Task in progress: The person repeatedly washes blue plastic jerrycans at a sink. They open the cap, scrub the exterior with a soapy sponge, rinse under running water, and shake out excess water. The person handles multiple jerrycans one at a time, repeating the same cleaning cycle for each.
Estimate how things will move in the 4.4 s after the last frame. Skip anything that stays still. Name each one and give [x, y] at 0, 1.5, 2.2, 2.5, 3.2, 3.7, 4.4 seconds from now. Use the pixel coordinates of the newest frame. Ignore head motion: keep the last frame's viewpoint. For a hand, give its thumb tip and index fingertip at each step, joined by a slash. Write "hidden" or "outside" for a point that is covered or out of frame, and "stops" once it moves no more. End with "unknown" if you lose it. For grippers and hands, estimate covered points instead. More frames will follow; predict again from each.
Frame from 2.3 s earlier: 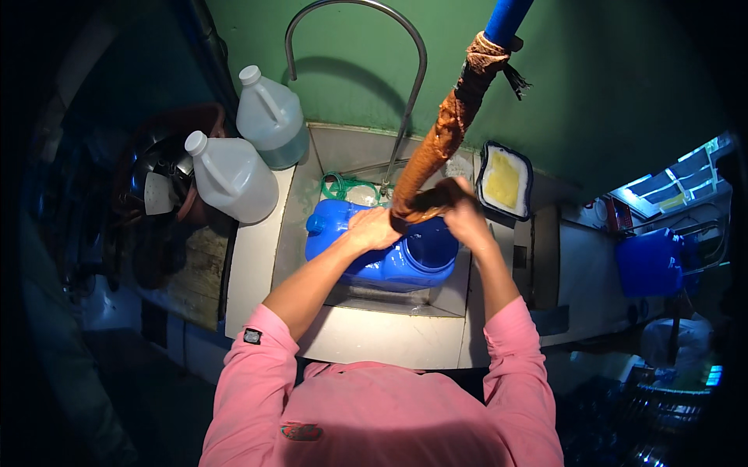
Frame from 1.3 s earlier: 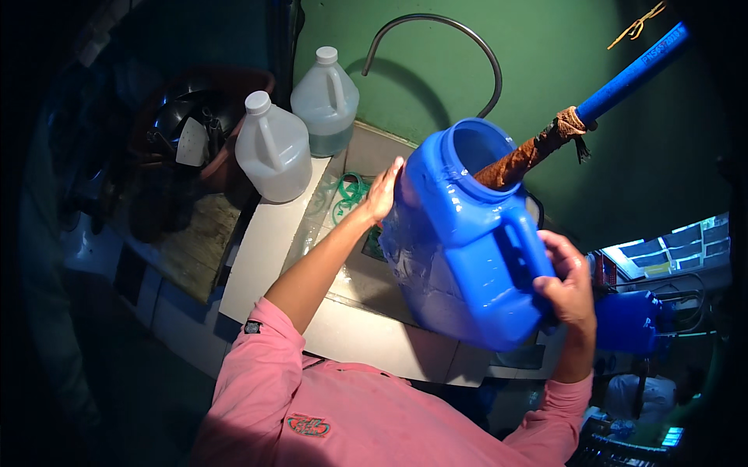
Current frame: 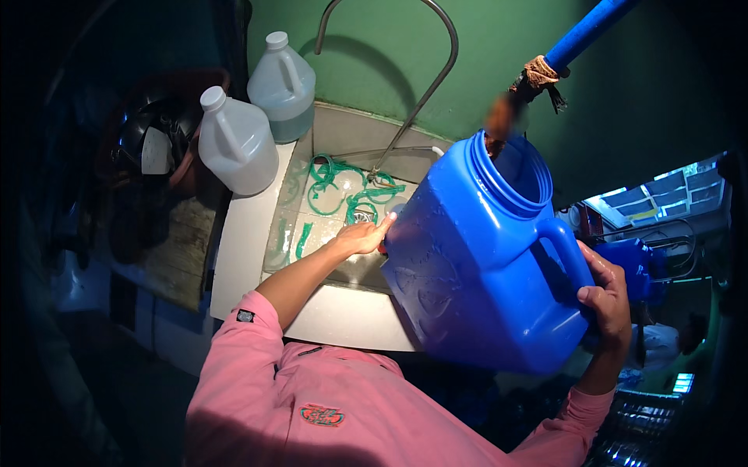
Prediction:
blue plastic jerrycan: [485, 263] [492, 256] [494, 246] [519, 305] [480, 258] [455, 225] [405, 207]
left hand: [394, 216]/[380, 242] [446, 137]/[478, 121] [446, 127]/[466, 118] [510, 182]/[502, 142] [361, 167]/[382, 171] [393, 221]/[411, 224] [314, 203]/[282, 198]
right hand: [583, 295]/[567, 241] [497, 350]/[482, 334] [493, 342]/[483, 325] [486, 329]/[475, 313] [558, 377]/[562, 348] [512, 369]/[572, 277] [506, 302]/[502, 287]

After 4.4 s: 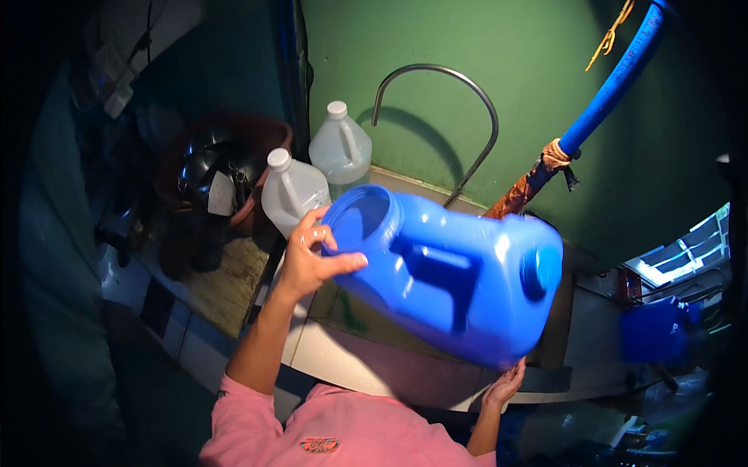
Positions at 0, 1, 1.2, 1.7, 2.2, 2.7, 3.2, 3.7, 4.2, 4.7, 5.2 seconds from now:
blue plastic jerrycan: [444, 274] [441, 291] [423, 283] [440, 303] [464, 290] [494, 252] [474, 279] [522, 327] [523, 299] [545, 339] [539, 355]
blue hose with brown cloth sleeve: [520, 193] [492, 223] [506, 224] [490, 203] [521, 181] stops
left hand: [362, 265]/[335, 257] [404, 268]/[393, 253] [400, 277]/[373, 270] [421, 298]/[403, 280] [449, 273]/[425, 254] [484, 197]/[448, 170] [440, 158]/[446, 160] [443, 265]/[449, 263] [473, 288]/[480, 298] [475, 277]/[452, 262] [510, 290]/[490, 237]
right hand: [533, 368]/[532, 352] [396, 281]/[407, 267] [466, 292]/[478, 290] [426, 232]/[425, 223] [496, 294]/[502, 273] [482, 355]/[486, 341] [485, 376]/[473, 356] [608, 447]/[614, 414] [602, 417]/[645, 337] [577, 442]/[572, 425] [593, 389]/[625, 369]

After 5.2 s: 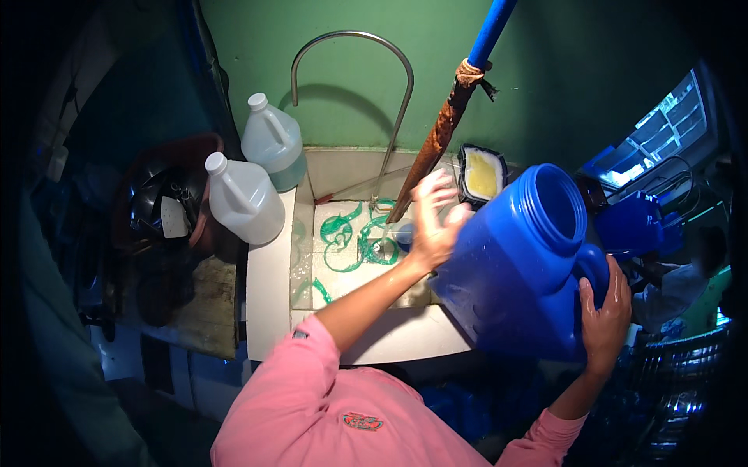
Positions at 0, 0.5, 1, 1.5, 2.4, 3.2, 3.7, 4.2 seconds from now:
blue plastic jerrycan: [520, 269] [519, 274] [516, 270] [520, 271] [528, 271] hidden hidden [545, 276]
blue hose with brown cloth sleeve: [439, 138] [432, 160] [435, 134] stops
left hand: [469, 215]/[434, 173] [423, 249]/[425, 246] [441, 255]/[425, 260] [433, 270]/[434, 260] [441, 275]/[439, 265] [407, 236]/[391, 239] [420, 242]/[414, 229] [397, 241]/[389, 236]
right hand: [586, 284]/[610, 258] [593, 280]/[614, 271] [594, 280]/[613, 270] [600, 286]/[617, 275] [599, 283]/[622, 281] unknown

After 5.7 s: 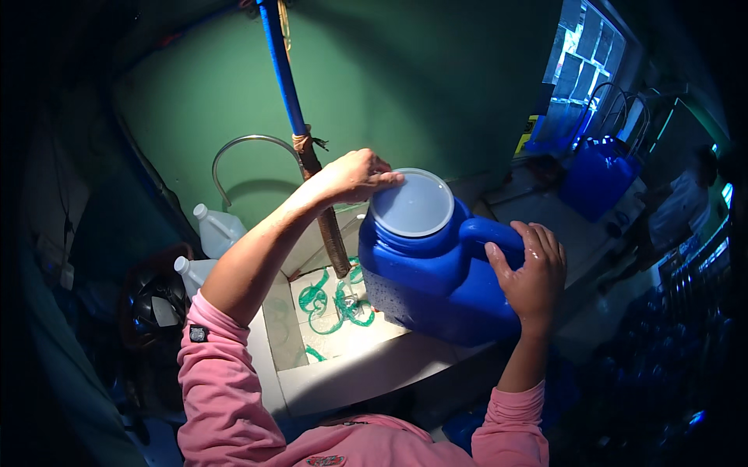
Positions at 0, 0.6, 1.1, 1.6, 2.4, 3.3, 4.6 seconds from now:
blue plastic jerrycan: [438, 271] [445, 277] [447, 266] [466, 266] [461, 276] [454, 269] [443, 270]
translucent white inner lid: [413, 202] [429, 208] [455, 202] [531, 189] [505, 211] [474, 204] hidden
blue screw cap marked 905: hidden hidden hidden [395, 304] [355, 288] [366, 294] [419, 200]
left hand: [402, 178]/[388, 177] [450, 229]/[438, 187] [357, 228]/[372, 226] [397, 322]/[395, 317] [352, 290]/[352, 290] [362, 300]/[358, 294] [454, 204]/[431, 167]
right hand: [493, 247]/[517, 225] [496, 246]/[515, 222] [525, 240]/[538, 220] [540, 250]/[576, 225] [549, 246]/[564, 227] [534, 242]/[546, 222] [492, 238]/[513, 218]

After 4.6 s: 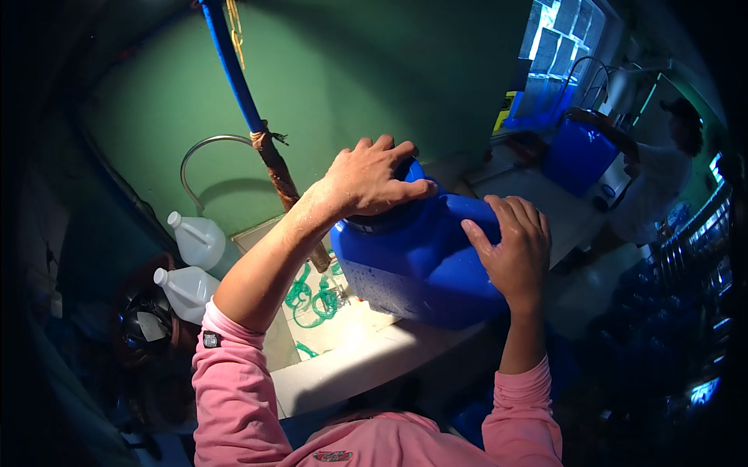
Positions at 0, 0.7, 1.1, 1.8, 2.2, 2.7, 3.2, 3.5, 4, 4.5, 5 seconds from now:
blue plastic jerrycan: [421, 259] [423, 258] [427, 252] [426, 257] [439, 255] [482, 260] [545, 198] [530, 201] [547, 176] stops
blue screw cap marked 905: [392, 187] [397, 185] [390, 178] [384, 195] [393, 210] [470, 201] [562, 148] [541, 175] [552, 182] [562, 189] [572, 196]
left hand: [425, 190]/[400, 151] [406, 214]/[402, 153] [380, 251]/[421, 205] [340, 216]/[320, 140] [337, 198]/[335, 165] [366, 243]/[376, 228] [471, 331]/[470, 307] [470, 335]/[468, 314] [457, 340]/[459, 315] [452, 329]/[458, 301] [445, 325]/[450, 297]
right hand: [469, 224]/[491, 201] [464, 225]/[489, 203] [469, 221]/[493, 199] [478, 228]/[501, 196] [521, 231]/[562, 212] [532, 244]/[540, 216] [561, 183]/[571, 178] [557, 158]/[564, 162] [549, 254]/[561, 251] [457, 439]/[470, 434] [457, 433]/[462, 431]

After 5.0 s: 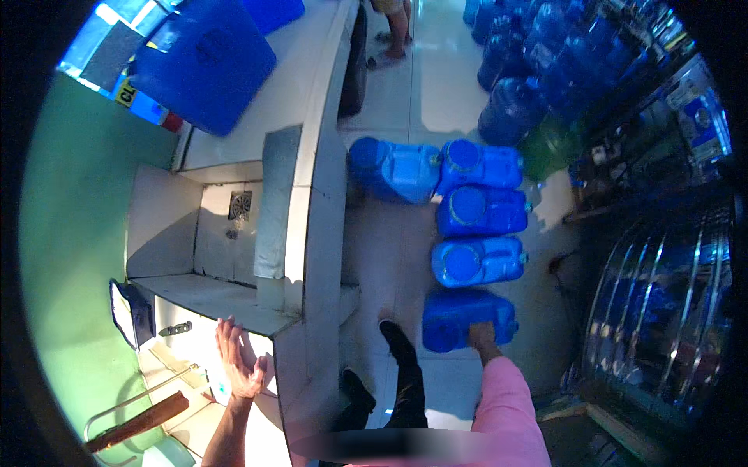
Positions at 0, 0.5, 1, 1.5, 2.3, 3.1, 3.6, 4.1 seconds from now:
blue plastic jerrycan: [467, 320] outside outside [207, 431] [217, 409] stops
left hand: [264, 358]/[239, 325] [244, 366]/[216, 343] outside [210, 455]/[196, 450] [215, 431]/[229, 433] [227, 434]/[233, 441] [223, 436]/[229, 441] [244, 432]/[251, 433]
right hand: [468, 337]/[472, 328] outside unknown

